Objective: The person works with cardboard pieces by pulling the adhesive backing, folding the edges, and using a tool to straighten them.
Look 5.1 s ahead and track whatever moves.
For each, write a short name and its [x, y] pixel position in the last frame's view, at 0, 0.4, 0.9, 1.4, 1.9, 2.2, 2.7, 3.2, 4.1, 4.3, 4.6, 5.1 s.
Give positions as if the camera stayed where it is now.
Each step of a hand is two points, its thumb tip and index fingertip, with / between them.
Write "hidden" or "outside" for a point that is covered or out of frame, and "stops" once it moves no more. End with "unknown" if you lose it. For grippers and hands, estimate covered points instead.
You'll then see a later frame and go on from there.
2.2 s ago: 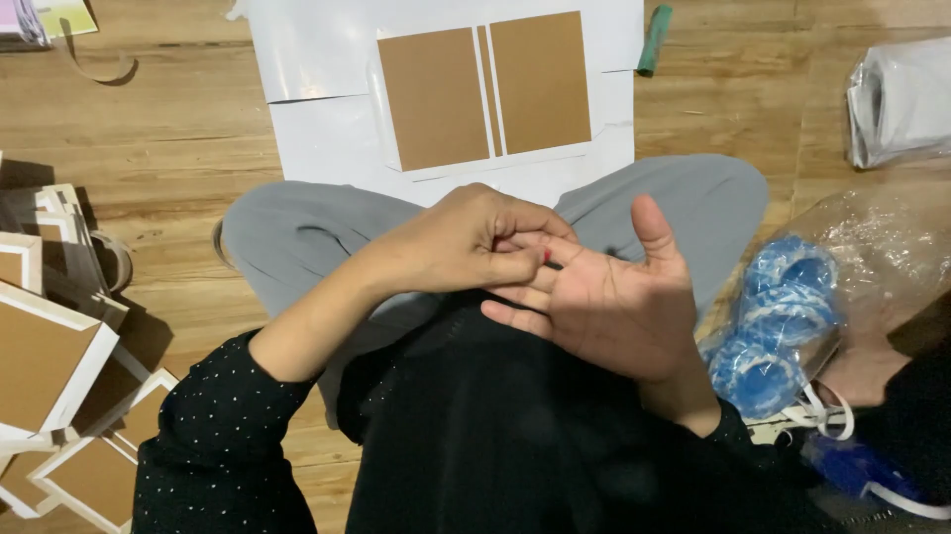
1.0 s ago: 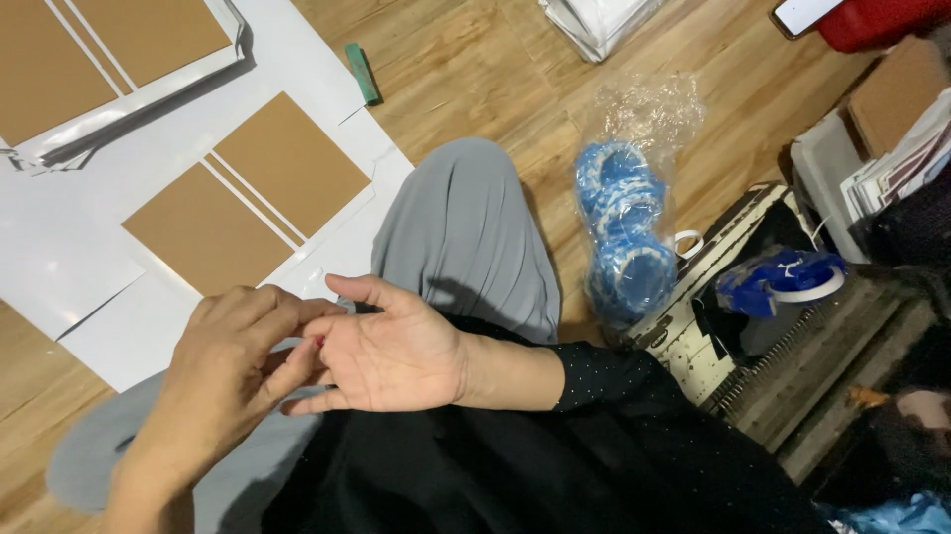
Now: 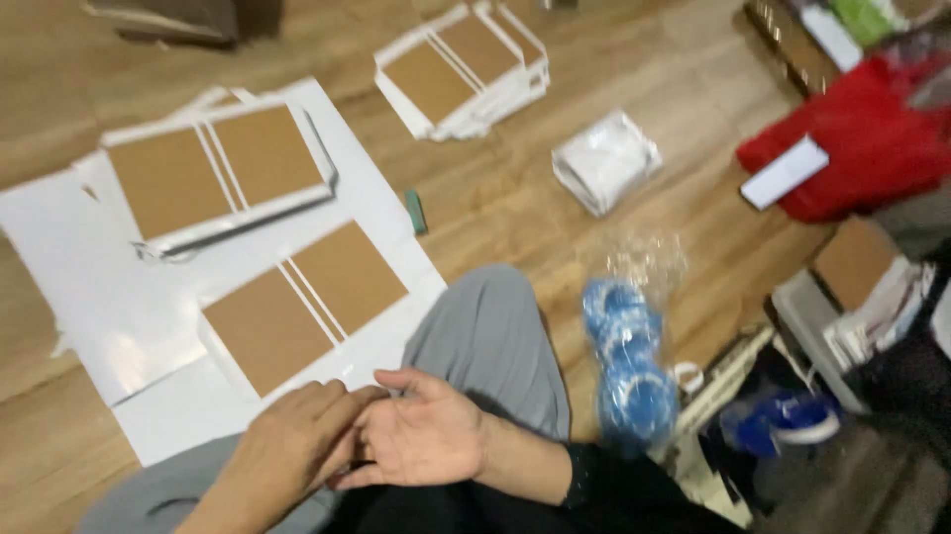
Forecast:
left hand: [362, 437]/[379, 397] [337, 438]/[371, 411] [346, 424]/[359, 400] [197, 378]/[183, 365] [199, 369]/[207, 370] [205, 377]/[208, 379] [219, 385]/[220, 388] [211, 381]/[189, 371] stops
right hand: [373, 376]/[332, 433] [363, 384]/[320, 442] [347, 382]/[306, 439] [341, 251]/[346, 255] [370, 258]/[385, 254] [357, 268]/[370, 264] [367, 270]/[381, 267] [357, 274]/[367, 237] [360, 276]/[371, 239] stops

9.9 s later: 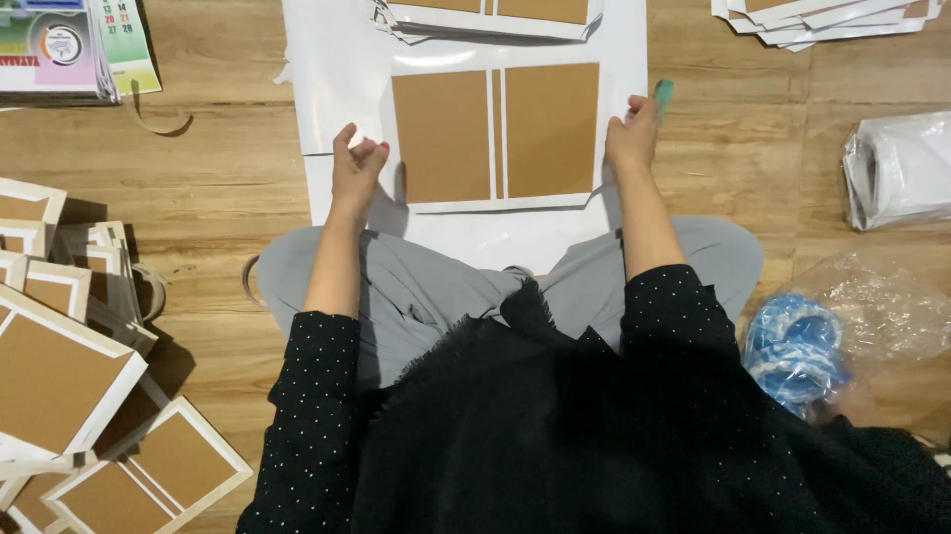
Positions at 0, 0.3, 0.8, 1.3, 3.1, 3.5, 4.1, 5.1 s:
brown cardboard cover with white flaps: [496, 135] [492, 147] [491, 162] [488, 168] [488, 157] [493, 165] stops
white adhesive backing strip: hidden hidden hidden hidden [688, 56] [808, 103] stops
left hand: [382, 147]/[357, 134] [437, 227]/[436, 162] [403, 173]/[379, 152] [393, 167]/[365, 148] [385, 147]/[383, 113] [385, 150]/[388, 121] [421, 153]/[395, 98] [448, 147]/[473, 106]
right hand: [617, 119]/[633, 99] [534, 198]/[547, 128] [573, 137]/[597, 124] [579, 132]/[595, 113] [786, 44]/[774, 44] [758, 103]/[758, 86] [509, 140]/[524, 99] [526, 123]/[507, 108]

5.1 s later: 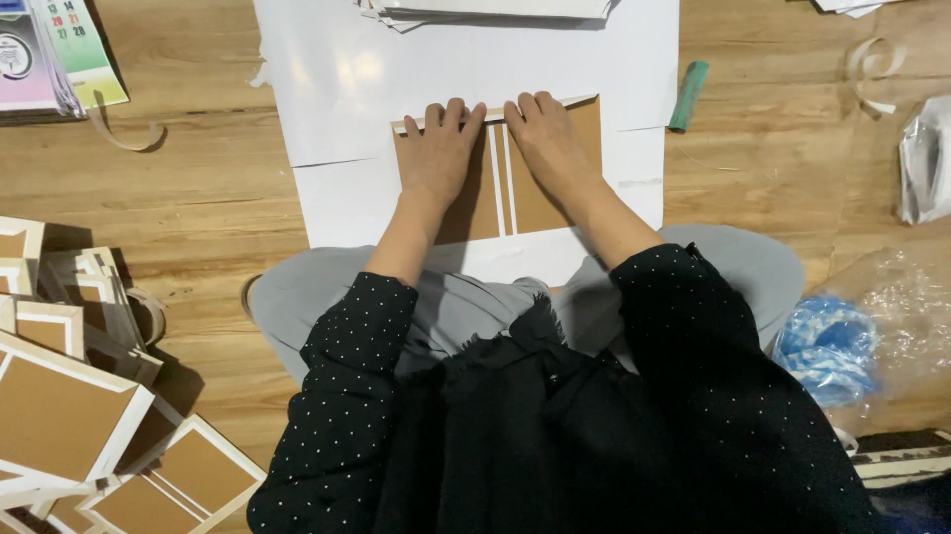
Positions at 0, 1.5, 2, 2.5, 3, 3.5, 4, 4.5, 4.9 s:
brown cardboard cover with white flaps: [501, 177] [493, 185] [493, 182] [492, 184] [489, 207] [485, 225] [476, 222] [477, 226] [483, 206]
left hand: [450, 152]/[476, 106] [437, 172]/[431, 126] [470, 159]/[479, 118] [400, 172]/[393, 133] [406, 183]/[397, 133] [450, 260]/[427, 222] [511, 285]/[492, 282] [495, 279]/[459, 253] [491, 230]/[441, 176]
right hand: [537, 123]/[515, 109] [556, 156]/[563, 116] [508, 158]/[501, 121] [579, 133]/[581, 105] [527, 154]/[559, 153] [522, 182]/[545, 162] [539, 198]/[557, 175] [539, 217]/[553, 168] [558, 182]/[565, 187]

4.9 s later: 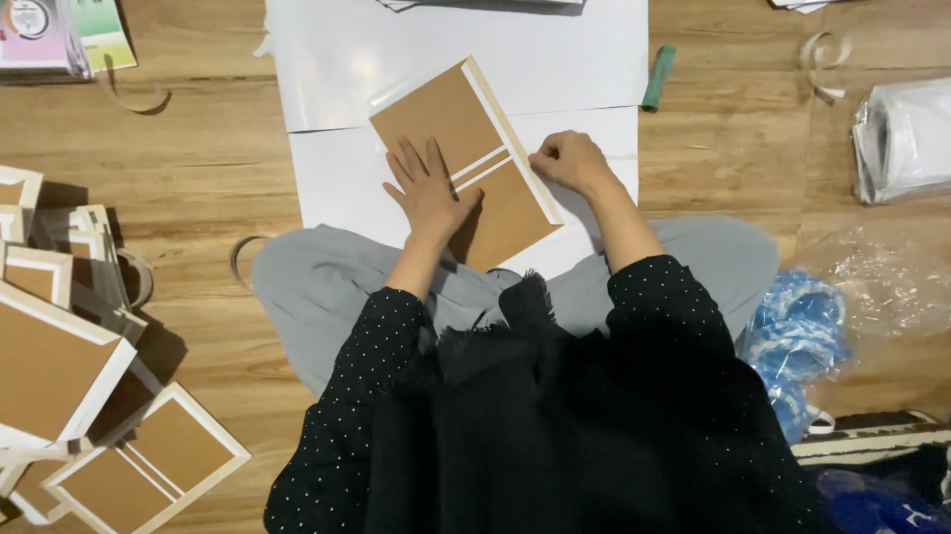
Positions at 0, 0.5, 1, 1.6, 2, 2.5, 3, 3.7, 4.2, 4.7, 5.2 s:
brown cardboard cover with white flaps: [470, 169] [460, 147] [458, 144] [460, 144] [457, 145] [456, 151] [458, 150] [471, 60] [457, 134] [461, 172] [461, 171]
small green smoothing tool: [657, 77] [637, 62] [501, 128] [502, 127] [564, 214] [601, 189] [601, 189] [601, 189] [601, 189] [601, 189] [593, 174]
left hand: [477, 191]/[429, 138] [463, 187]/[442, 95] [443, 169]/[436, 91] [436, 153]/[438, 91] [458, 187]/[417, 106] [460, 193]/[401, 142] [461, 193]/[400, 144] [429, 29]/[395, 32] [321, 122]/[317, 124] [377, 132]/[368, 121] [374, 131]/[364, 123]
right hand: [541, 147]/[547, 153] [635, 77]/[634, 61] [521, 137]/[514, 130] [525, 131]/[520, 126] [583, 224]/[573, 213] [518, 183]/[528, 187] [518, 171]/[524, 160] [633, 64]/[705, 45] [547, 121]/[550, 109] [532, 134]/[540, 118] [620, 188]/[616, 179]

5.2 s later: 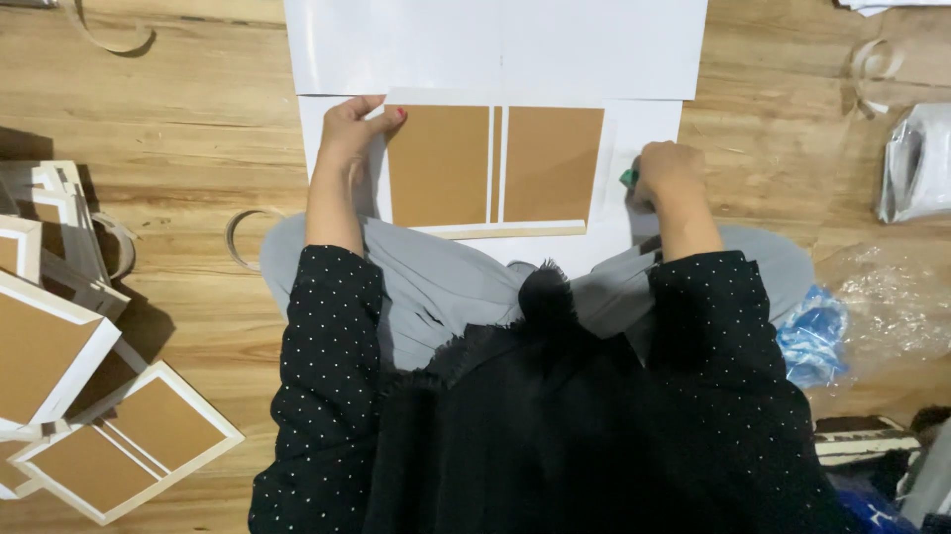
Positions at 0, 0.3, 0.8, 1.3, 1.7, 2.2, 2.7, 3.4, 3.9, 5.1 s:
small green smoothing tool: [630, 177] [671, 168] stops
white adhesive backing strip: hidden hidden hidden hidden [415, 88] [790, 66] [771, 47] stops
left hand: [406, 111]/[394, 100] [418, 120]/[408, 101] [415, 117]/[406, 93] [413, 119]/[406, 97] [415, 119]/[406, 94] [403, 118]/[397, 103] [416, 108]/[410, 81] [466, 121]/[481, 81] [466, 141]/[501, 94] [457, 136]/[413, 90]
right hand: [656, 195]/[650, 184] [601, 103]/[593, 93] [446, 101]/[437, 105] [428, 98]/[423, 101] [437, 92]/[434, 80] [884, 72]/[877, 75] [543, 128]/[553, 83] [559, 109]/[544, 94] [535, 119]/[521, 99] [588, 128]/[598, 85]

